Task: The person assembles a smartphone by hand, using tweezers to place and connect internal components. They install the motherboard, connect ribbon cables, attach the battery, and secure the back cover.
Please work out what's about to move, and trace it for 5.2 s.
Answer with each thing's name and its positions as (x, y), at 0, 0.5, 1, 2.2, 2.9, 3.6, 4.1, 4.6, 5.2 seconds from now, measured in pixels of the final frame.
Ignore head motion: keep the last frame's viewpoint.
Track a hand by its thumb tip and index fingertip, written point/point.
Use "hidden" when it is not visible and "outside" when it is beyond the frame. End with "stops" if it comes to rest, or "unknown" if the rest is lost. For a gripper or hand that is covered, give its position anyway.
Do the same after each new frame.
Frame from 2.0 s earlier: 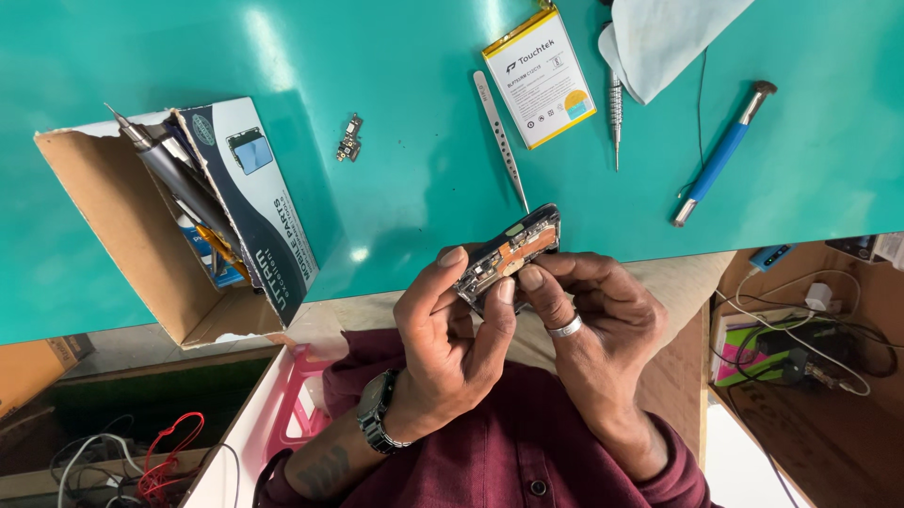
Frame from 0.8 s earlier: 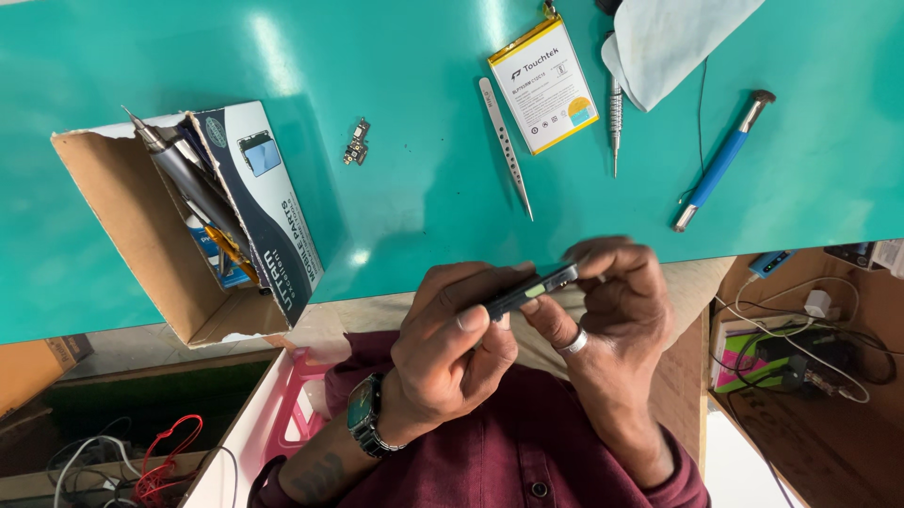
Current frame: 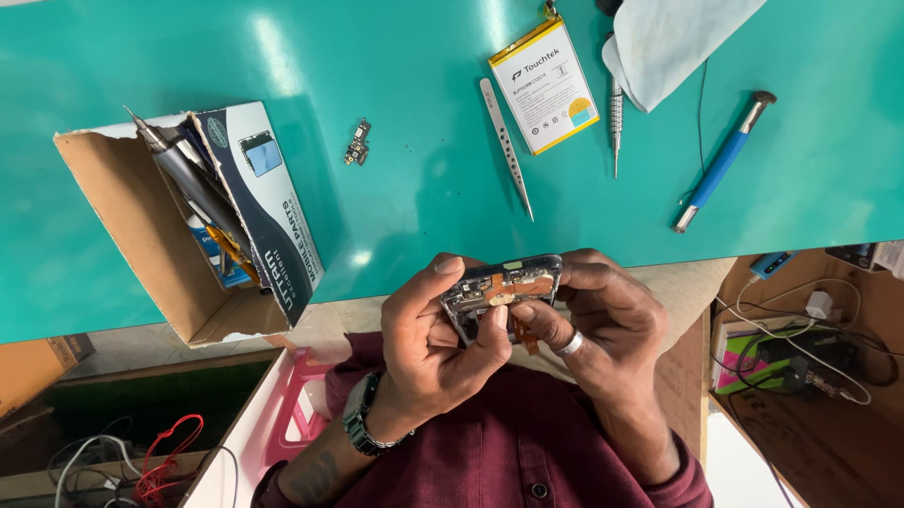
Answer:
opened smartphone chassis: (503, 294) (520, 300) (534, 319) (529, 351) (531, 338) (474, 268) (405, 320) (433, 277) (534, 429)
small circuit board: (357, 143) (357, 143) (357, 143) (357, 143) (357, 143) (357, 143) (357, 143) (551, 207) (619, 366)
left hand: (504, 315)/(449, 262) (514, 320)/(472, 281) (524, 336)/(494, 311) (540, 391)/(509, 371) (537, 356)/(502, 339) (470, 266)/(414, 209) (391, 285)/(359, 233) (399, 271)/(337, 243) (485, 450)/(495, 323)
right hand: (528, 312)/(540, 275) (532, 320)/(553, 287) (536, 333)/(553, 293) (543, 322)/(564, 296) (534, 354)/(552, 300) (519, 296)/(529, 236) (398, 174)/(365, 133) (552, 225)/(564, 204) (613, 387)/(596, 355)

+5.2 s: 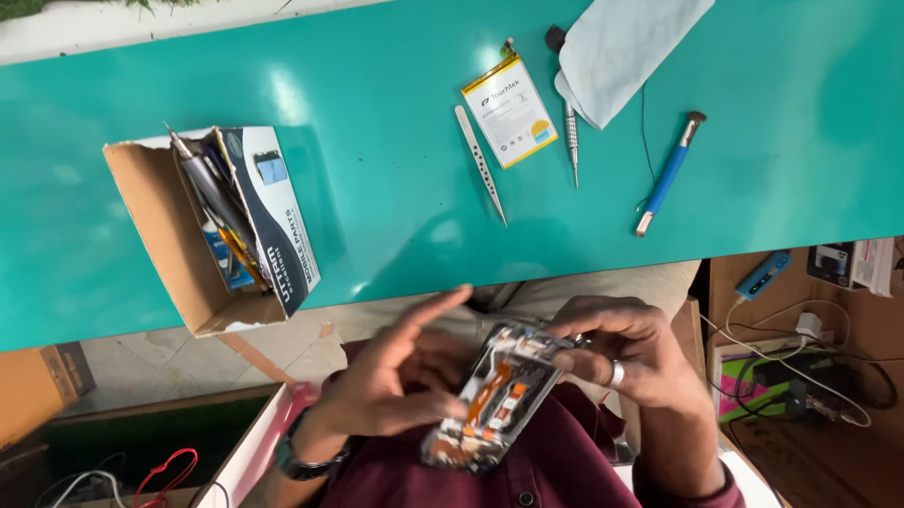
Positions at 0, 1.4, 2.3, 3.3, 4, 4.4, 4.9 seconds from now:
small circuit board: (576, 341) (487, 336) (477, 329) (489, 364) (498, 359) stops
left hand: (449, 408)/(462, 300) (485, 391)/(467, 357) (461, 340)/(478, 306) (475, 380)/(486, 338) (483, 376)/(488, 343) (485, 386)/(495, 347) (484, 383)/(495, 340)
right hand: (571, 359)/(555, 332) (543, 374)/(503, 330) (518, 354)/(492, 328) (512, 376)/(507, 357) (516, 373)/(517, 342) (532, 379)/(524, 352) (506, 406)/(512, 344)

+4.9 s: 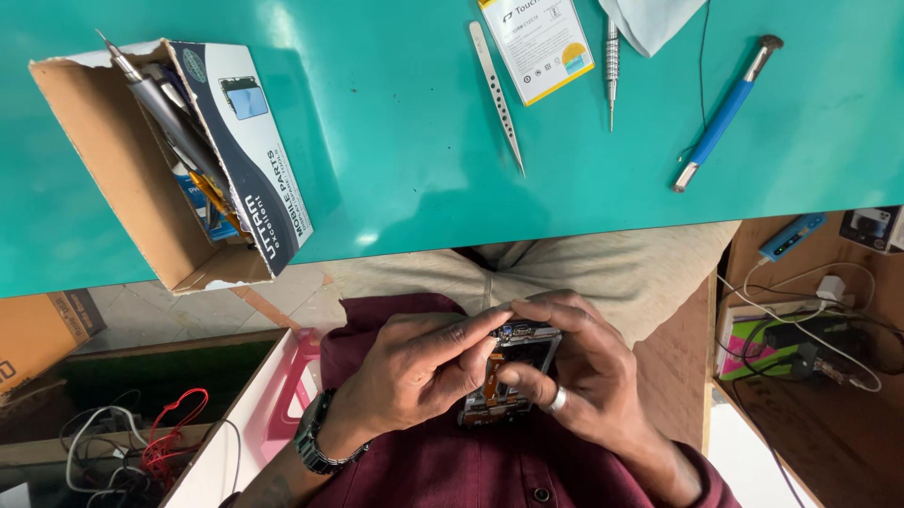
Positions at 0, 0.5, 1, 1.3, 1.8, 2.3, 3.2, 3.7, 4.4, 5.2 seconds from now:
opened smartphone chassis: (510, 370) (518, 367) (531, 360) (537, 356) (544, 362) (557, 363) (580, 401) (591, 417) stops
small circuit board: (508, 332) (515, 336) (528, 336) (530, 335) (536, 354) (544, 361) hidden hidden hidden hidden
left hand: (490, 352)/(505, 306) (493, 359)/(517, 311) (508, 367)/(528, 310) (507, 367)/(531, 308) (512, 374)/(532, 323) (523, 385)/(543, 334) (537, 431)/(555, 384) (541, 462)/(561, 412) (528, 447)/(558, 413) (540, 433)/(552, 405)
right hand: (513, 376)/(523, 310) (520, 359)/(533, 312) (521, 355)/(540, 309) (522, 354)/(545, 301) (523, 373)/(568, 336) (517, 388)/(543, 367) (533, 429)/(562, 406) (538, 450)/(562, 421) (558, 467)/(579, 450) (552, 453)/(611, 414)

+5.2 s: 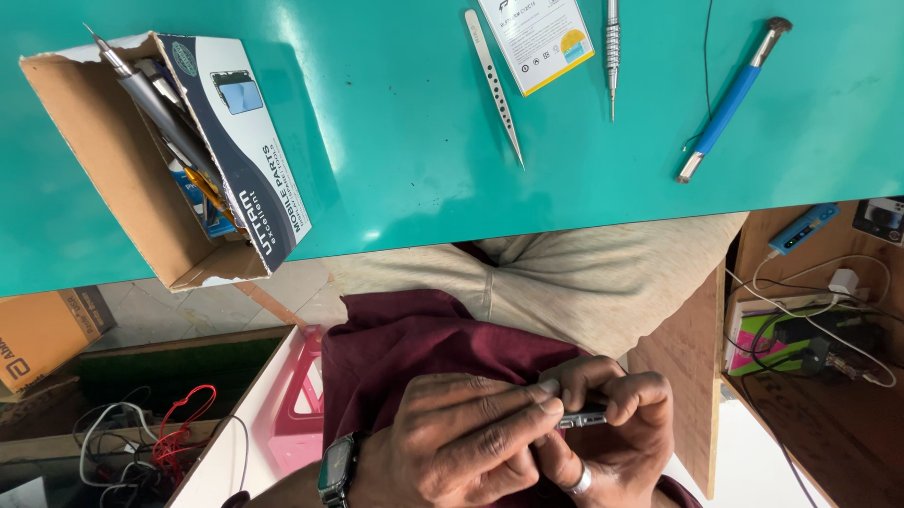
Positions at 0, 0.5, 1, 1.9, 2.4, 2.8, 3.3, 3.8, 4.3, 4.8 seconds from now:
opened smartphone chassis: (581, 419) (557, 376) (529, 339) (531, 331) (544, 338) (545, 341) (516, 302) (489, 279) (488, 287) (460, 278)
small circuit board: hidden (543, 376) (532, 306) (546, 280) (550, 287) (548, 284) (519, 240) (495, 207) (475, 203) (457, 199)
black plastic speaker cover: hidden hidden hidden hidden outside outside outside (791, 86) (512, 218) (701, 44)
left hand: (533, 431)/(544, 402) (517, 393)/(534, 349) (513, 339)/(533, 279) (522, 311)/(541, 251) (537, 314)/(539, 247) (548, 307)/(547, 298) (507, 259)/(508, 272) (488, 233)/(486, 174) (495, 246)/(493, 183) (451, 228)/(437, 161)
right hand: (547, 451)/(608, 412) (530, 400)/(558, 354) (532, 329)/(558, 297) (540, 300)/(581, 239) (558, 309)/(554, 242) (558, 309)/(550, 277) outside (785, 103)/(827, 55) (531, 239)/(541, 204) (687, 73)/(709, 35)

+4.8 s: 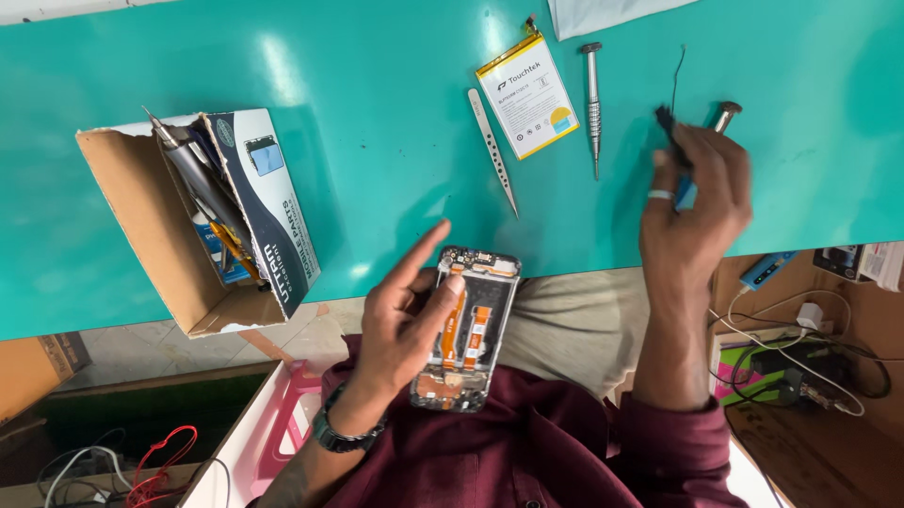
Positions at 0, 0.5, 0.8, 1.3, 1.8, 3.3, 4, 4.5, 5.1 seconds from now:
opened smartphone chassis: (466, 330) (478, 292) (444, 251) (463, 279) (507, 303) (506, 309) (491, 325) (486, 309) (495, 315)
small circuit board: (463, 258) (553, 242) (534, 294) (510, 351) (527, 384) (537, 394) (519, 405) (533, 389) (532, 393)
black plastic speaker cover: (670, 130) (651, 127) stops
thin black antenna cable: (675, 87) (675, 87) (675, 87) (635, 204) (599, 306) (601, 282) (602, 296) (577, 307) (550, 327)
left hand: (459, 285)/(445, 224) (418, 265)/(437, 205) (415, 246)/(404, 207) (449, 260)/(397, 187) (514, 306)/(531, 289) (510, 306)/(526, 303) (493, 323)/(507, 316) (500, 323)/(510, 295) (518, 343)/(519, 313)
right hand: (659, 155)/(676, 129) (545, 276)/(544, 240) (588, 215)/(599, 195) (702, 100)/(701, 101) (633, 280)/(653, 265) (665, 264)/(701, 262) (686, 259)/(725, 265) (617, 290)/(624, 252) (539, 329)/(549, 314)

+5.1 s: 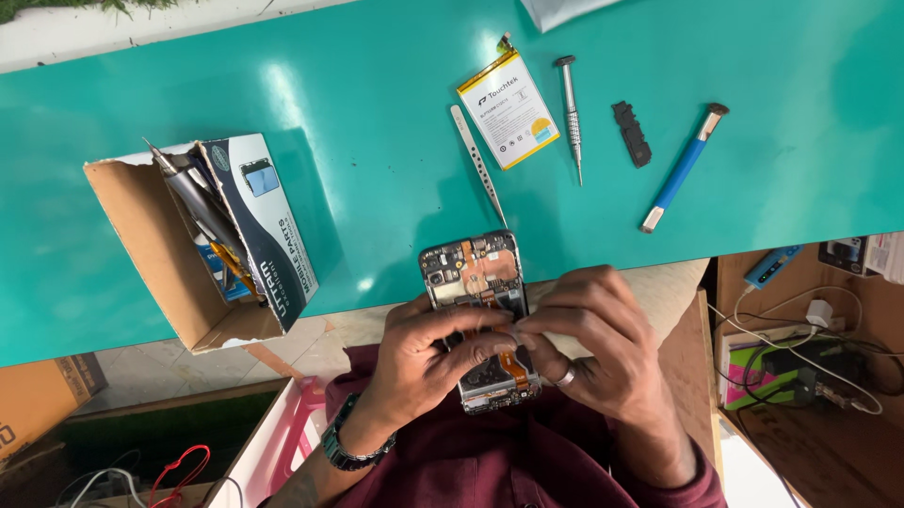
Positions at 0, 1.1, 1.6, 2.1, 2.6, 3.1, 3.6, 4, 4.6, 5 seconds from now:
opened smartphone chassis: (480, 322) (480, 310) (490, 320) (494, 350) (514, 341) (522, 340) (516, 353) (511, 349) (519, 347) (524, 351)
thin black antenna cable: (514, 329) (528, 315) (545, 308) (551, 300) (532, 318) (544, 315) hidden hidden hidden hidden
left hand: (504, 349)/(503, 319) (490, 319)/(495, 309) (514, 342)/(512, 324) (496, 320)/(474, 279) (520, 330)/(522, 308) (511, 327)/(500, 270) (515, 337)/(499, 306) (525, 344)/(499, 319) (531, 351)/(506, 331) (527, 344)/(525, 306)
right hand: (524, 334)/(531, 319) (548, 327)/(571, 301) (629, 264)/(605, 250) (570, 333)/(576, 296) (536, 340)/(548, 310) (555, 322)/(568, 314) (545, 334)/(551, 324) (548, 336)/(557, 334) (542, 336)/(562, 336) (535, 338)/(553, 333)

